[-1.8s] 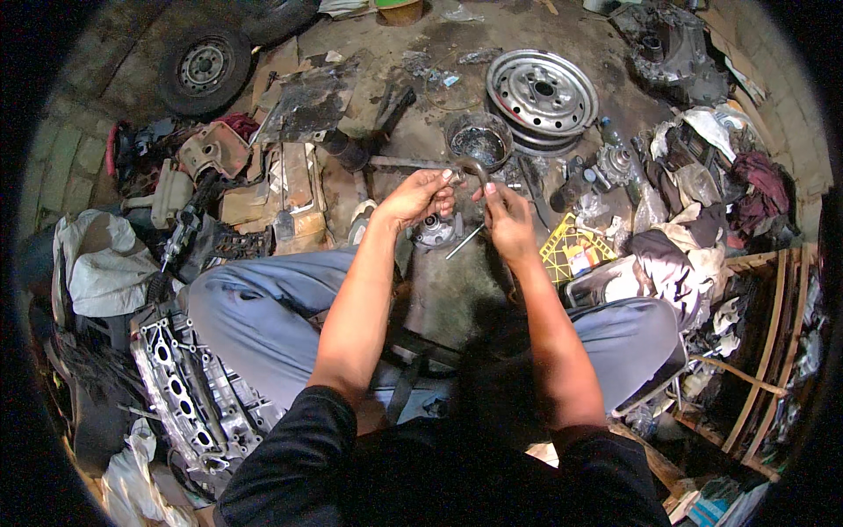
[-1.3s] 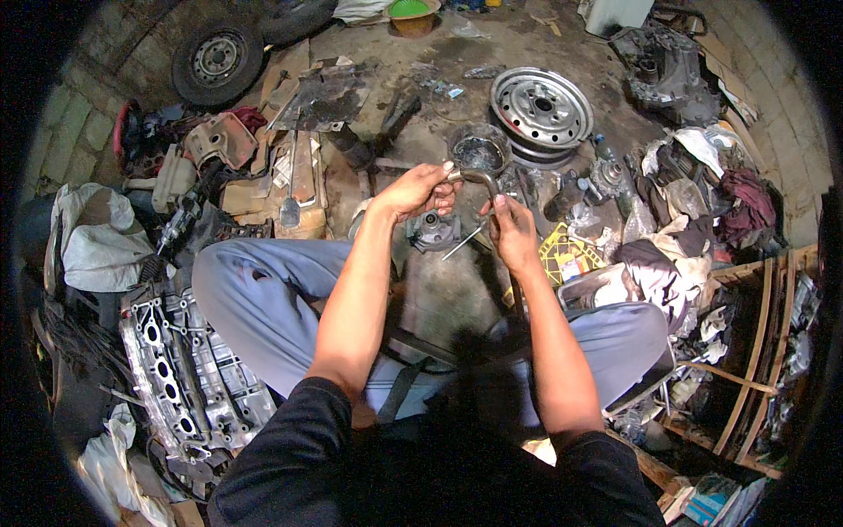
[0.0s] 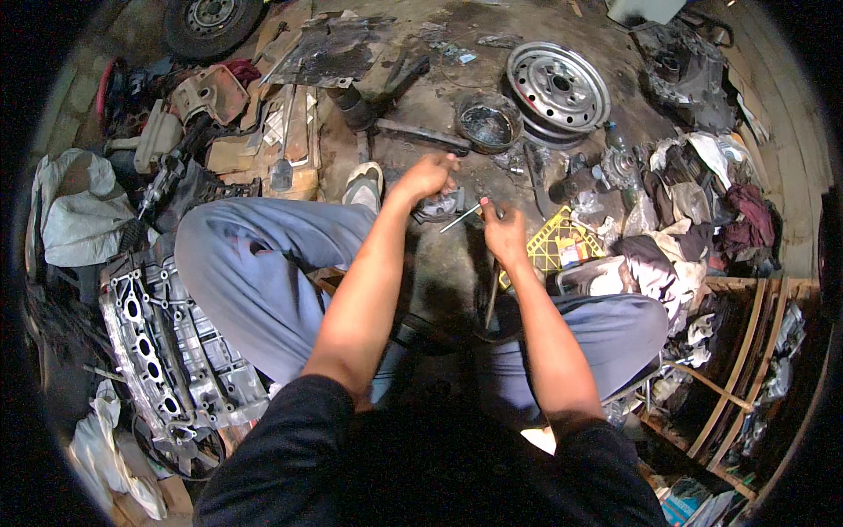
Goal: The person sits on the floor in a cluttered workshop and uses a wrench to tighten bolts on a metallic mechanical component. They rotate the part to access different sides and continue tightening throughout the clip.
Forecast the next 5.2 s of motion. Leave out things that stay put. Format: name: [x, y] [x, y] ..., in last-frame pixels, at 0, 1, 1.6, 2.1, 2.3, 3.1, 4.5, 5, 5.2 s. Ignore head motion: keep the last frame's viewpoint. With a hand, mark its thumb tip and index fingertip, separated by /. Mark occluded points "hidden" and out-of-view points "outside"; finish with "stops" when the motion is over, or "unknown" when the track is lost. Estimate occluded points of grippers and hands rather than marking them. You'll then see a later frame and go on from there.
L-shaped socket wrench: [497, 270] [495, 263] [501, 261] [511, 266] [508, 263] [521, 254] [459, 268] [481, 252] [482, 242]
cylindrical metal mechanical component: [439, 206] [442, 203] [444, 200] [468, 190] [481, 201] [494, 190] [443, 196] [456, 190] [458, 196]
small chrome socket: hidden hidden hidden hidden hidden hidden [424, 225] [443, 210] hidden
left hand: [452, 161]/[454, 176] [428, 197]/[416, 197] [431, 190]/[416, 187] [465, 217]/[445, 164] [468, 228]/[461, 180] [483, 205]/[472, 174] [422, 212]/[430, 183] [445, 182]/[446, 167] [468, 184]/[471, 177]
right hand: [483, 201]/[490, 211] [498, 200]/[493, 216] [503, 205]/[499, 219] [520, 207]/[510, 223] [521, 205]/[510, 221] [537, 194]/[524, 210] [455, 219]/[444, 240] [479, 197]/[468, 212] [482, 178]/[473, 196]

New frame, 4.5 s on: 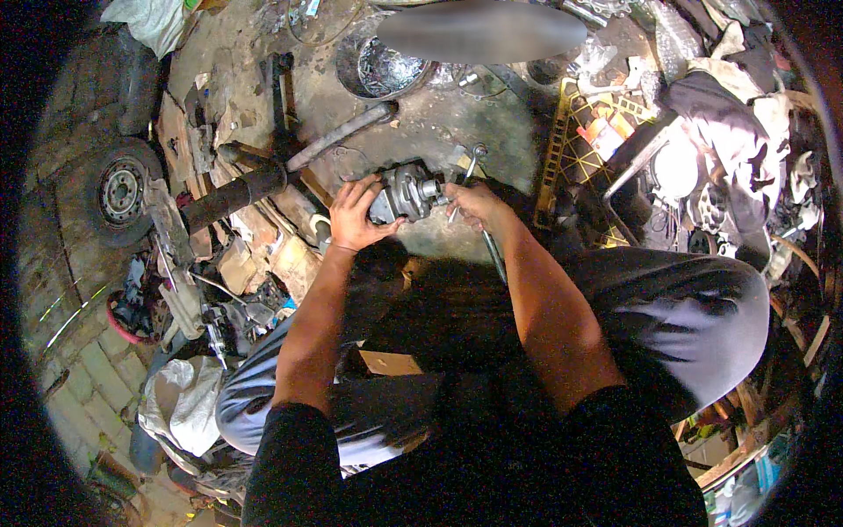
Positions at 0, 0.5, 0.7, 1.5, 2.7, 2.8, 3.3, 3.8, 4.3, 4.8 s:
L-shaped socket wrench: [485, 235] [489, 223] [476, 227] [454, 250] [396, 204] [399, 207] [201, 293] hidden [676, 370] [658, 332]
cylindrical metal mechanical component: [402, 194] [399, 193] [395, 210] stops
metal-handled hammer: hidden hidden hidden hidden hidden hidden hidden [633, 495] [601, 332] [592, 300]
left hand: [399, 217]/[382, 185] [388, 183]/[377, 163] [407, 176]/[407, 159] [459, 174]/[442, 146] [324, 139]/[343, 131] [326, 133]/[342, 123] [60, 295]/[54, 240] unknown
right hand: [444, 184]/[450, 213] [442, 161]/[442, 187] [416, 154]/[425, 183] [455, 159]/[450, 155] [412, 226]/[420, 232] [414, 221]/[422, 225] unknown

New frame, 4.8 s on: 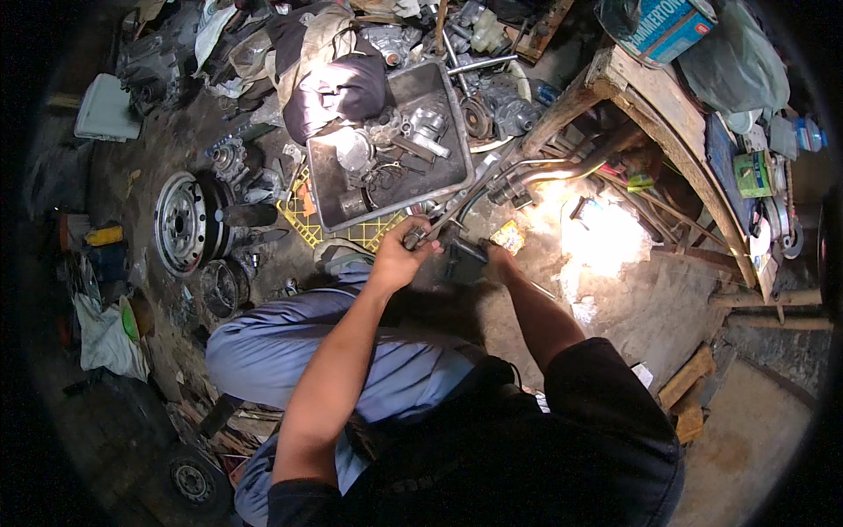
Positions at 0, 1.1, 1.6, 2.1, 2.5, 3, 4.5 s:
L-shaped socket wrench: [441, 221] [203, 475] [180, 488] [283, 387] [288, 382] [282, 367] [282, 369]
metal-handled hammer: [481, 256] [327, 259] [155, 390] [320, 313] [329, 334] stops
left hand: [434, 242]/[429, 232] [256, 482]/[177, 465] [163, 492]/[154, 477] [239, 362]/[242, 363] [259, 366]/[263, 368] [269, 348]/[270, 352] [270, 349]/[267, 353]
right hand: [484, 266]/[483, 250] [322, 281]/[345, 227] [163, 393]/[192, 370] [286, 311]/[294, 302] [293, 327]/[293, 319] [299, 324]/[296, 314] [302, 322]/[296, 310]

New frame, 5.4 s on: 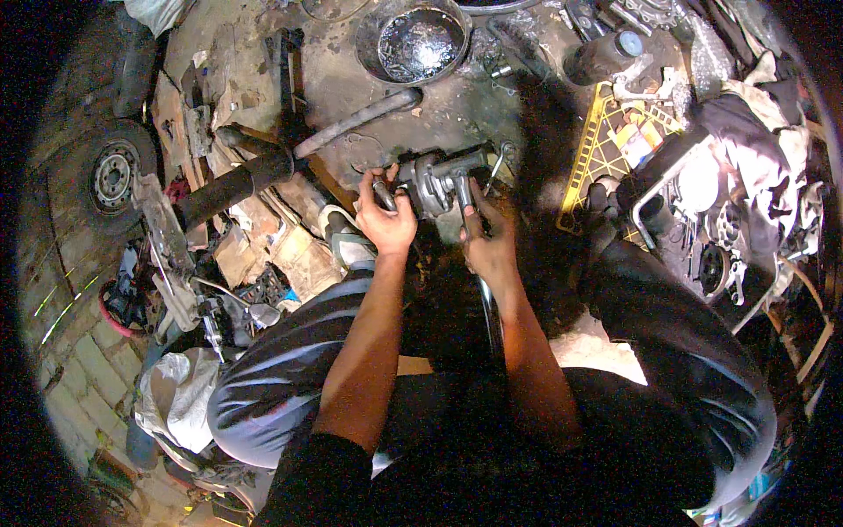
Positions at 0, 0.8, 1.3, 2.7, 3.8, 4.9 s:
L-shaped socket wrench: [390, 211] [391, 212] [390, 212] [392, 202] [416, 197] [499, 224]
cylindrical metal mechanical component: [416, 184] [419, 184] [418, 183] [419, 185] [394, 249] [412, 201]
metal-handled hammer: [476, 231] [489, 224] [471, 231] [516, 223] [524, 198] [524, 198]
left hand: [395, 194]/[378, 170] [397, 196]/[377, 171] [397, 195]/[377, 170] [393, 186]/[375, 168] [320, 175]/[343, 141] [404, 168]/[406, 152]
right hand: [468, 207]/[472, 180] [482, 209]/[492, 189] [465, 212]/[471, 187] [509, 194]/[532, 167] [431, 215]/[427, 219] [478, 181]/[476, 153]

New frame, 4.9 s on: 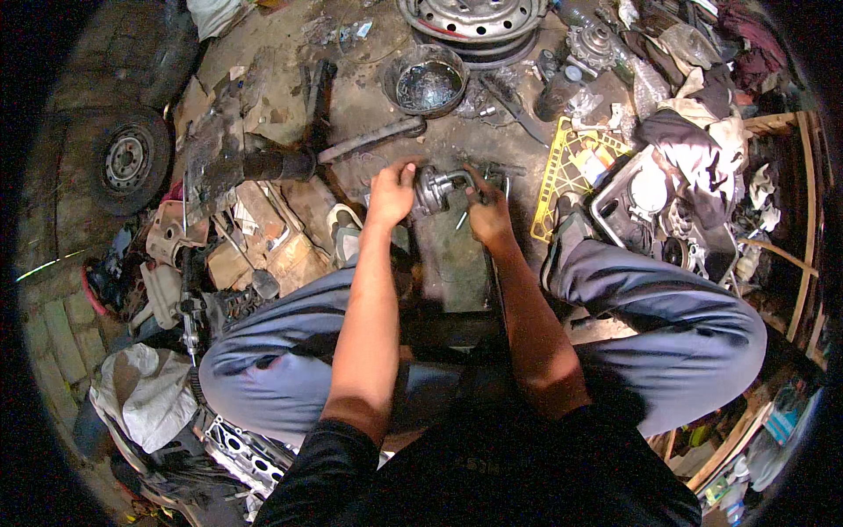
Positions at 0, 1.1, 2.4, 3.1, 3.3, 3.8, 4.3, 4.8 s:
L-shaped socket wrench: [483, 224] [480, 239] [489, 239] [488, 217] [489, 216] [494, 212] [503, 221] [500, 223]
left hand: [413, 166]/[415, 158] [437, 189]/[426, 169] [446, 180]/[434, 174] [440, 167]/[431, 174] [420, 169]/[414, 186] [418, 172]/[414, 186] stops
right hand: [467, 188]/[467, 167] [467, 199]/[464, 182] [462, 199]/[469, 161] [486, 266]/[488, 261] [493, 274]/[499, 265] [492, 289]/[501, 277] [503, 289]/[508, 271] [496, 290]/[500, 266]

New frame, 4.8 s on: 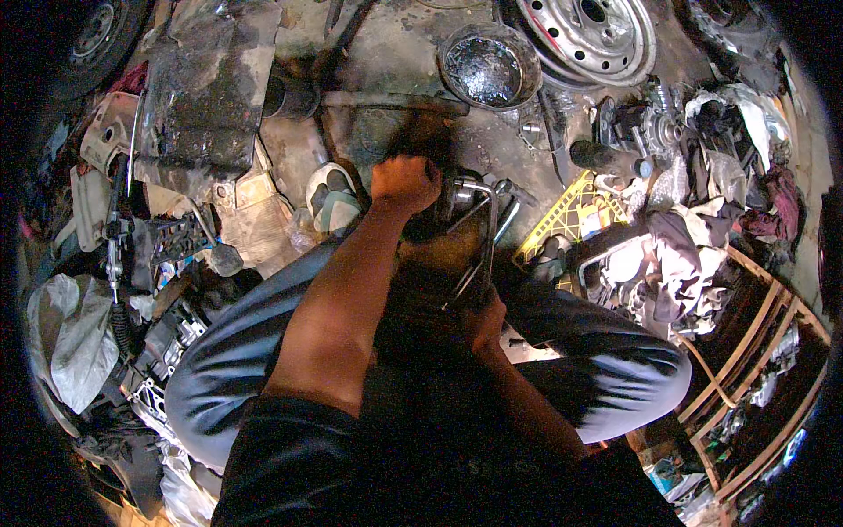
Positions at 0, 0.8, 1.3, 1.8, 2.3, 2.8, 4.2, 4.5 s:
L-shaped socket wrench: [491, 241] [492, 237] [490, 231] [490, 223] [494, 224] [499, 220] [477, 228] [480, 227]
left hand: [435, 169]/[420, 172] [438, 170]/[420, 174] [436, 168]/[420, 171] [438, 162]/[419, 166] [436, 166]/[420, 171] [437, 163]/[422, 170] [416, 157]/[402, 164] [412, 153]/[394, 161]
right hand: [466, 305]/[476, 282] [463, 290]/[475, 277] [462, 277]/[475, 261] [482, 240]/[476, 237] [488, 238]/[478, 249] [490, 236]/[487, 245] [464, 247]/[461, 250] [459, 257]/[470, 248]

